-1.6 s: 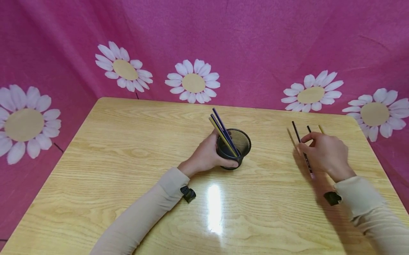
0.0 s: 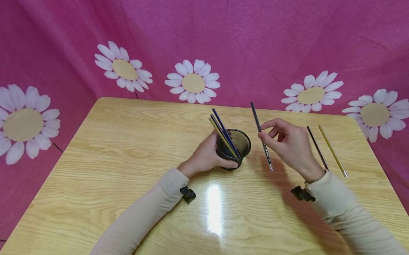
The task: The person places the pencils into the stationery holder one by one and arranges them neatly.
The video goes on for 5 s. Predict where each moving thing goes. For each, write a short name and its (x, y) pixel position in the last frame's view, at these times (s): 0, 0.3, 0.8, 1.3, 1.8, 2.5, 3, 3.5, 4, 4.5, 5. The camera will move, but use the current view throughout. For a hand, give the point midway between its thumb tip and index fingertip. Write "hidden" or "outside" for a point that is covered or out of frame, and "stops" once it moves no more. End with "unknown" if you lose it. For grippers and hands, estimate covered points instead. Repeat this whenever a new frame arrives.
black pencil: (261, 136) (258, 134) (250, 131) (246, 124) (243, 119) (227, 128) (223, 132) (221, 135) stops
right hand: (260, 131) (257, 131) (251, 129) (247, 123) (245, 118) (230, 129) (225, 134) (223, 135) (223, 135) (232, 132) (253, 127)

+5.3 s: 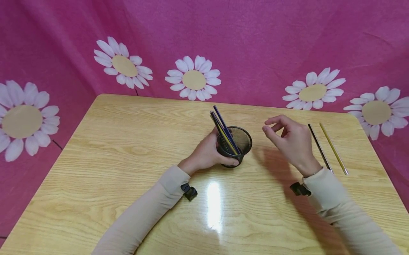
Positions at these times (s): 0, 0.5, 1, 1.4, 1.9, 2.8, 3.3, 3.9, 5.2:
black pencil: (320, 149) (320, 149) (320, 149) (320, 149) (320, 149) (319, 149) (314, 146) (297, 138) (267, 118)
right hand: (266, 126) (282, 128) (293, 134) (302, 136) (310, 139) (317, 146) (309, 143) (296, 134) (267, 118)

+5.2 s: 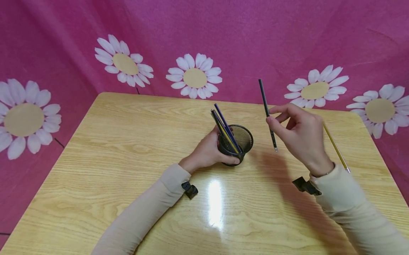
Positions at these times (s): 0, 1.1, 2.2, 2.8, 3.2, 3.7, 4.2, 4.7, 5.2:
black pencil: (268, 116) (245, 109) (230, 124) (227, 129) (226, 130) stops
right hand: (269, 116) (246, 111) (234, 126) (232, 131) (231, 132) (230, 133) (231, 134) (233, 131) (245, 124)

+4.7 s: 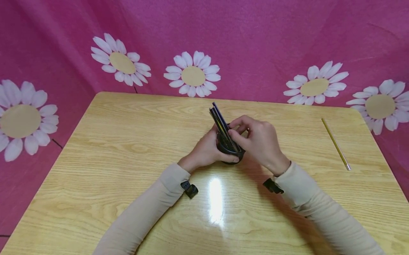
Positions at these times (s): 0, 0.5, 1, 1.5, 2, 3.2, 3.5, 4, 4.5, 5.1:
right hand: (232, 129) (244, 123) (254, 122) (267, 124) (280, 127) (306, 132) (311, 133) (320, 133) (330, 136) (334, 141)

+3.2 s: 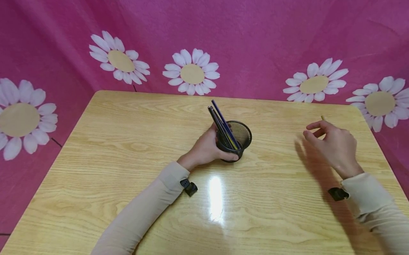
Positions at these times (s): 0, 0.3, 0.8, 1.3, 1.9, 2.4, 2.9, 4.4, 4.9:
yellow pencil: (335, 141) (335, 141) (335, 141) (335, 141) (336, 141) (334, 141) (327, 137) (290, 134) (279, 132)
right hand: (305, 130) (310, 130) (319, 131) (329, 134) (334, 139) (333, 139) (322, 134) (289, 131) (278, 130)

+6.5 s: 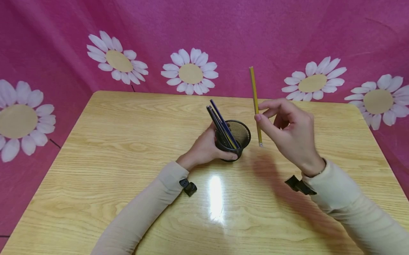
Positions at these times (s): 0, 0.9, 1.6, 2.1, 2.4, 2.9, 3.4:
yellow pencil: (256, 108) (239, 107) (230, 119) (226, 123) (225, 124) stops
right hand: (259, 114) (241, 111) (234, 122) (231, 126) stops

